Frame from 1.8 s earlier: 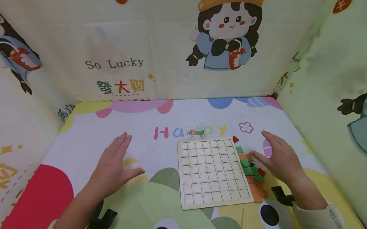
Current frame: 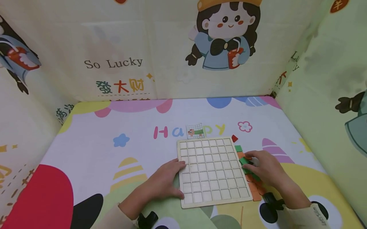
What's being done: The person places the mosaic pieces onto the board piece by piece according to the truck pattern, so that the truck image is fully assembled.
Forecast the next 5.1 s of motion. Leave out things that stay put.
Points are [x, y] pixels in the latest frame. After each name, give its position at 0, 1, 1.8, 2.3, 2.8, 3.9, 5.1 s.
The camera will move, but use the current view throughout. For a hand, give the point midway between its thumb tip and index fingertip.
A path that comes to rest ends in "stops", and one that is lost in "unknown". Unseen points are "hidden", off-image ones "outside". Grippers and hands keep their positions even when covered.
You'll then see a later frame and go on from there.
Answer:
green square mosaic tile: [244, 161] [244, 161] [240, 166] [238, 170] [237, 172] stops
right hand: [245, 164] [246, 163] [243, 169] [240, 173] [239, 175] [239, 175] [246, 167]

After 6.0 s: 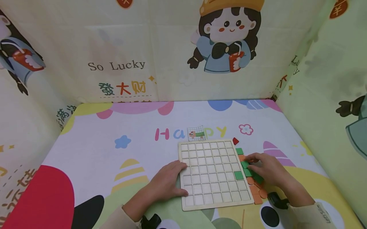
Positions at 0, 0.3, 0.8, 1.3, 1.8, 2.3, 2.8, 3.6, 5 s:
green square mosaic tile: [245, 164] [245, 164] [245, 164] [245, 164] [244, 164] [241, 166] [237, 169] [234, 172] [230, 175]
right hand: [247, 165] [247, 165] [247, 166] [247, 167] [247, 167] [242, 169] [239, 172] [236, 175] [233, 178]

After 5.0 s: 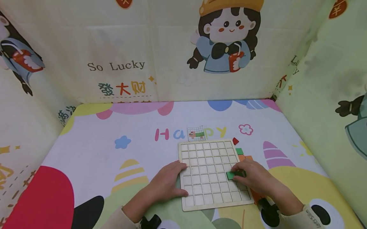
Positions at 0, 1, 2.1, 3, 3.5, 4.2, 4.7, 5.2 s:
green square mosaic tile: [258, 179] [258, 179] [258, 179] [258, 179] [258, 177] [254, 174] [242, 172] [231, 173]
right hand: [233, 179] [233, 179] [251, 171] [258, 180] [257, 180] [254, 177] [242, 175] [232, 176]

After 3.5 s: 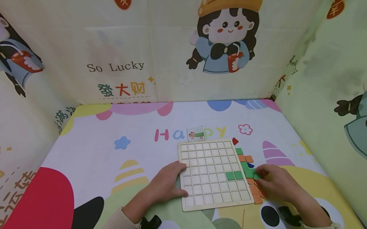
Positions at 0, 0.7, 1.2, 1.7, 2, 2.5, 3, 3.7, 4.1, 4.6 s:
green square mosaic tile: [257, 176] [253, 174] [241, 172] [231, 173] [227, 174] [223, 176] stops
right hand: [257, 179] [253, 177] [241, 175] [231, 176] [227, 177] [223, 179] [222, 180] [221, 180] [221, 179] [233, 170]

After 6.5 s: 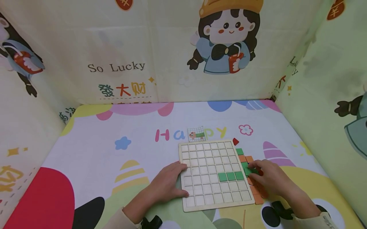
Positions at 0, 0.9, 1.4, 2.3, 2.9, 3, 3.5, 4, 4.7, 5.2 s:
green square mosaic tile: [248, 171] [240, 169] [233, 171] [220, 174] [216, 176] [216, 176] stops
right hand: [249, 174] [242, 171] [234, 173] [222, 176] [217, 178] [217, 178] [216, 179] stops

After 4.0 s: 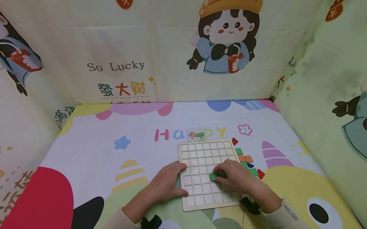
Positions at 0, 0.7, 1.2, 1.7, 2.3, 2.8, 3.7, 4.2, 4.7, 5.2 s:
right hand: [215, 180] [214, 180] [214, 179] [215, 178] [236, 168] [247, 166] [242, 154] [241, 153] stops

